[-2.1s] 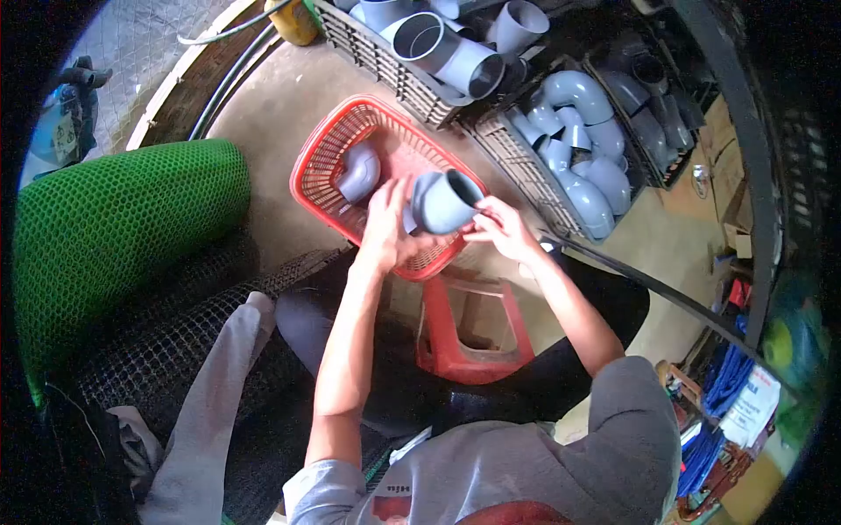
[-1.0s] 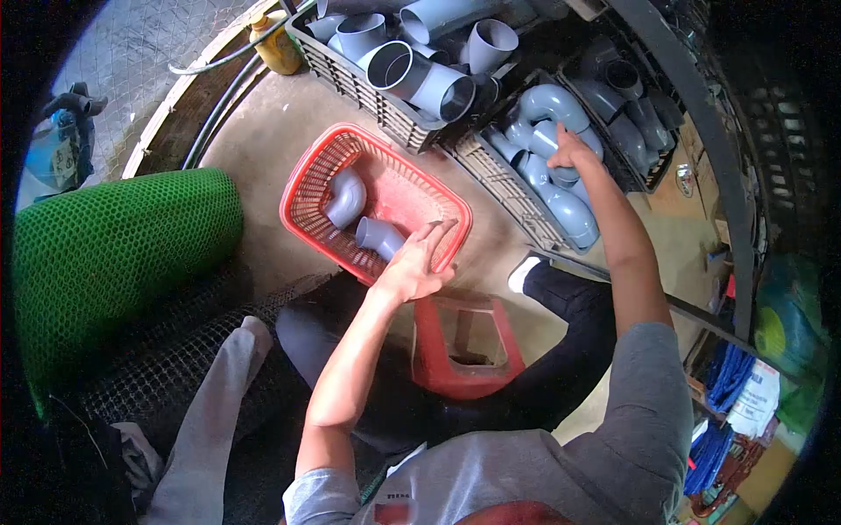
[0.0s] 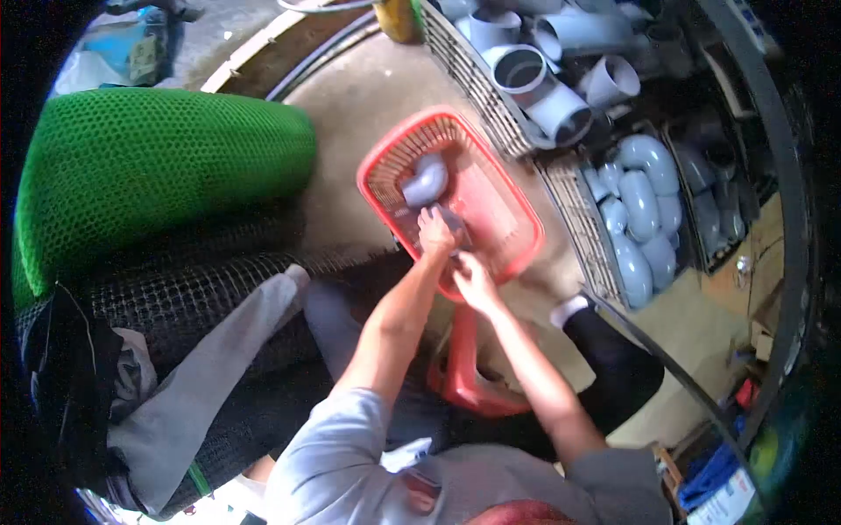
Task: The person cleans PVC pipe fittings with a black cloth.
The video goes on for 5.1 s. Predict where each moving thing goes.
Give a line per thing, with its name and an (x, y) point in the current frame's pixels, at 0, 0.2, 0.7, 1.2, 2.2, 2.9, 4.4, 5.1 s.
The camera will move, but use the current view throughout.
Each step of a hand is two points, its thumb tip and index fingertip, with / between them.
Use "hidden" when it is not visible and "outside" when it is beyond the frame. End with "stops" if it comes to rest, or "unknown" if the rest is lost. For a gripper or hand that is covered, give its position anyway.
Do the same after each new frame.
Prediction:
lavender-gray 90-degree PVC elbow: (428, 180) (428, 180) (434, 187) (430, 190) (577, 265) (625, 159) stops
gray 45-degree PVC elbow: (452, 226) (452, 226) (457, 239) (459, 234) (529, 370) (508, 287) (613, 200) (692, 248)
left hand: (458, 231)/(433, 206) (450, 218)/(409, 192) (456, 228)/(451, 217) (448, 224)/(447, 208) (517, 332)/(541, 314) (495, 288)/(513, 274) (513, 292)/(526, 261) (518, 310)/(531, 274)
right hand: (458, 271)/(459, 253) (475, 296)/(477, 279) (540, 311)/(542, 296) (525, 309)/(528, 292) (576, 289)/(568, 252) (598, 166)/(621, 182) (602, 224)/(642, 198) (685, 249)/(704, 227)

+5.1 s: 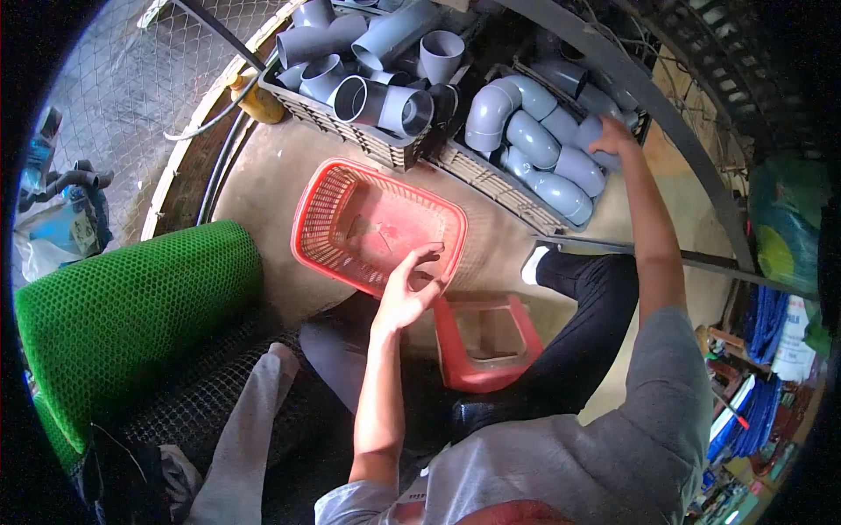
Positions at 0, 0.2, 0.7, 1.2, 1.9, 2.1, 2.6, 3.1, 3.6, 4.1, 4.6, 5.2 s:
black cloth: hidden hidden hidden hidden hidden hidden (445, 99) (415, 267) (396, 257) (389, 337) (413, 340) (455, 343)
large gray PVC tee: (384, 105) (384, 105) (384, 105) (384, 105) (384, 105) (384, 105) (384, 105) (384, 105) (379, 106) (408, 286) (476, 290) (508, 333)
left hand: (444, 282)/(439, 248) (441, 287)/(439, 249) (449, 286)/(445, 251) (445, 286)/(442, 252) (450, 295)/(442, 287) (460, 313)/(451, 292) (432, 296)/(426, 280) (423, 266)/(413, 245) (377, 255)/(375, 244) (362, 352)/(369, 298) (412, 309)/(451, 272) (501, 390)/(477, 352)
right hand: (591, 146)/(598, 117) (591, 141)/(603, 122) (617, 146)/(615, 156) (613, 142)/(627, 159) (470, 338)/(474, 336) (482, 298)/(482, 300) (436, 110)/(456, 103) (430, 257)/(430, 257) (390, 130)/(421, 96) (452, 384)/(478, 341) (558, 346)/(596, 314) (562, 334)/(513, 332)

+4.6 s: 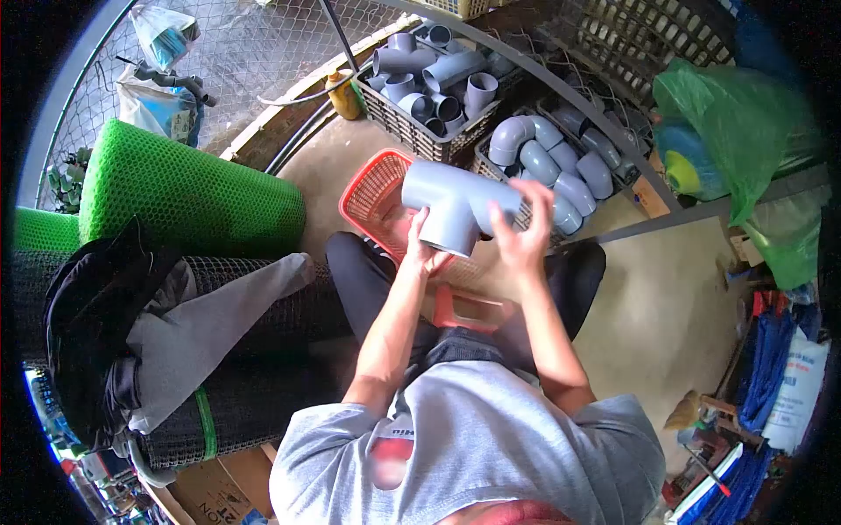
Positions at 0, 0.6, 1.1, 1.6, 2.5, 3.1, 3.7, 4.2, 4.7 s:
black cloth: (411, 229) (436, 216) (461, 221) (490, 220) (503, 223) (474, 213) (440, 231) (422, 205) (427, 225)
large gray PVC tee: (460, 203) (475, 230) (477, 246) (490, 236) (508, 210) (503, 232) (500, 223) (480, 246) (485, 234)
left hand: (416, 205)/(448, 201) (454, 221)/(444, 194) (482, 253)/(473, 191) (505, 243)/(507, 199) (512, 297)/(537, 261) (483, 237)/(489, 196) (460, 232)/(454, 226) (449, 202)/(445, 203) (460, 236)/(448, 215)
right hand: (495, 204)/(516, 181) (509, 227)/(478, 230) (492, 256)/(479, 232) (510, 248)/(502, 219) (518, 255)/(520, 218) (518, 258)/(524, 211) (537, 238)/(504, 227) (482, 283)/(501, 214) (504, 252)/(506, 206)

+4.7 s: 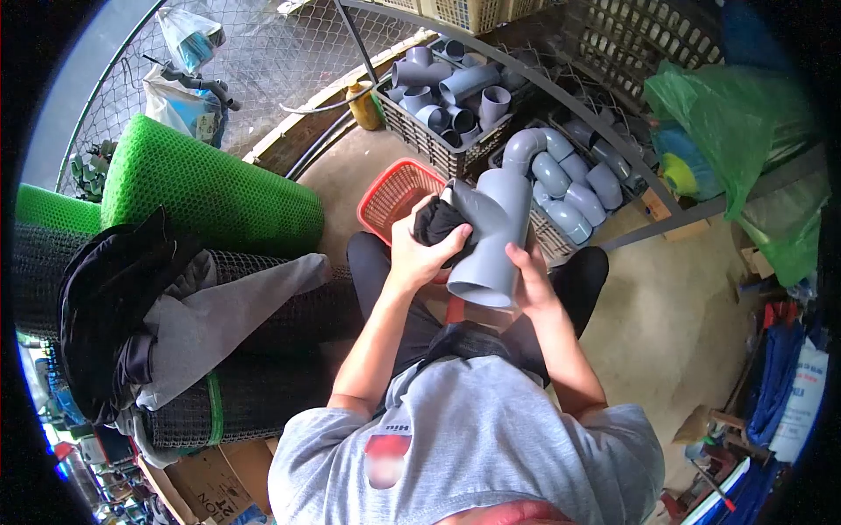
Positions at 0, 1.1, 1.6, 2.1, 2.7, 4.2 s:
black cloth: (439, 224) (467, 222) (505, 225) (431, 199) (447, 210) (462, 213)
large gray PVC tee: (493, 234) (511, 242) (523, 221) (480, 220) (482, 240) (491, 242)
left hand: (468, 232)/(457, 213) (488, 244)/(477, 210) (517, 300)/(542, 253) (473, 215)/(448, 170) (453, 225)/(456, 214) (469, 208)/(448, 174)
right hand: (508, 248)/(513, 208) (539, 226)/(528, 214) (547, 207)/(545, 198) (504, 248)/(517, 193) (535, 230)/(520, 228) (501, 255)/(535, 209)

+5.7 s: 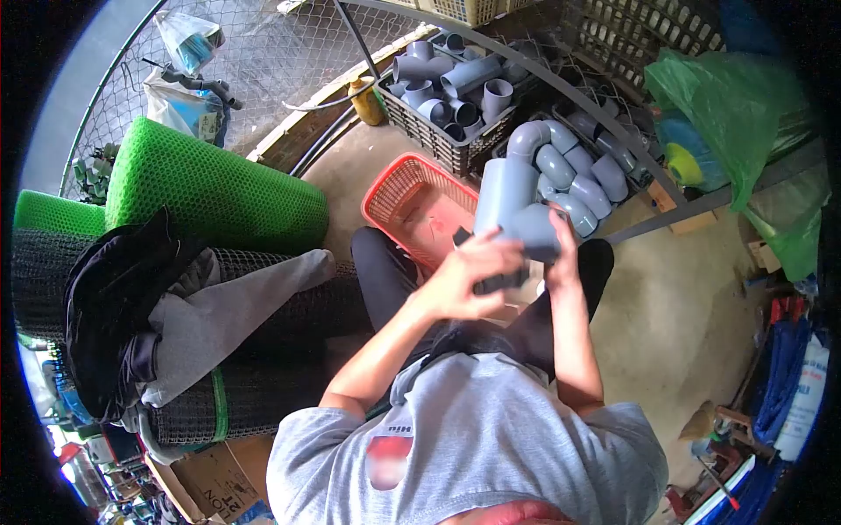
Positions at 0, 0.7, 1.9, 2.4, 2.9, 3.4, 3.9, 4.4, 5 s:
black cloth: (497, 273) (433, 226) (427, 233) (425, 220) (430, 262) (436, 307) (404, 239) (447, 236) (430, 240)
large gray PVC tee: (510, 213) (501, 223) (500, 206) (474, 202) (494, 201) (489, 229) (517, 222) (519, 233) (516, 245)
left hand: (503, 292)/(519, 264) (446, 226)/(448, 213) (402, 204)/(427, 191) (442, 214)/(451, 215) (492, 265)/(495, 241) (424, 237)/(462, 232) (364, 213)/(394, 201) (497, 297)/(504, 261) (473, 290)/(488, 270)
right hand: (556, 214)/(548, 205) (550, 219)/(535, 213) (554, 212)/(524, 201) (524, 212)/(500, 212) (538, 215)/(549, 204) (552, 240)/(487, 209) (560, 200)/(529, 192) (518, 236)/(543, 191) (511, 273)/(550, 202)

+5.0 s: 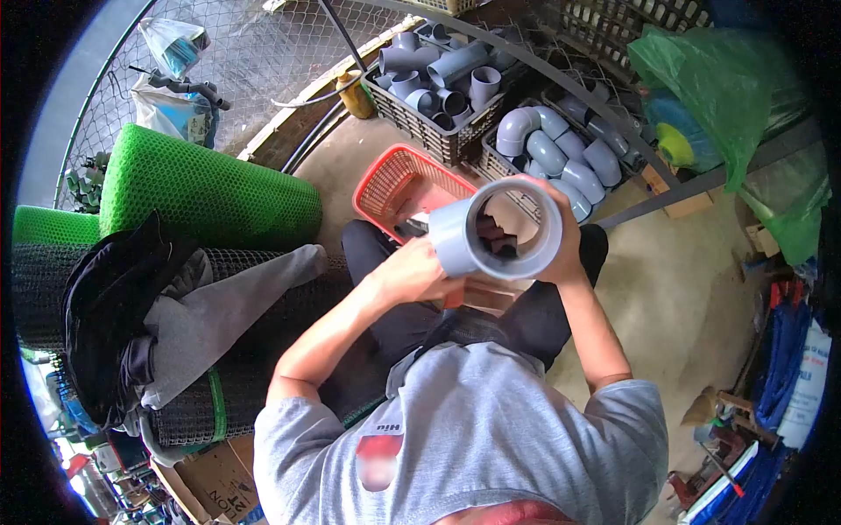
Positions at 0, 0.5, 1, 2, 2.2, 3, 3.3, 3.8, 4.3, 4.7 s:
black cloth: (415, 230) (447, 241) (454, 198) (477, 206) (494, 219) (559, 169) (583, 151) (571, 170) (545, 208) (534, 185)
large gray PVC tee: (499, 231) (520, 236) (504, 219) (507, 196) (507, 186) (534, 190) (511, 204) (555, 187) (551, 205) (545, 186)
left hand: (461, 279)/(475, 258) (471, 244)/(480, 227) (470, 235)/(468, 213) (453, 197)/(465, 164) (496, 268)/(509, 230) (489, 282)/(505, 257) (524, 251)/(537, 222) (500, 232)/(529, 204) (548, 254)/(567, 219) (544, 246)/(555, 221)
right hand: (496, 260)/(533, 185) (513, 264)/(547, 187) (544, 205)/(506, 206) (536, 199)/(504, 189) (538, 202)/(500, 198) (549, 217)/(541, 185) (519, 243)/(544, 187) (595, 226)/(537, 180) (576, 222)/(544, 193) (573, 216)/(559, 177)

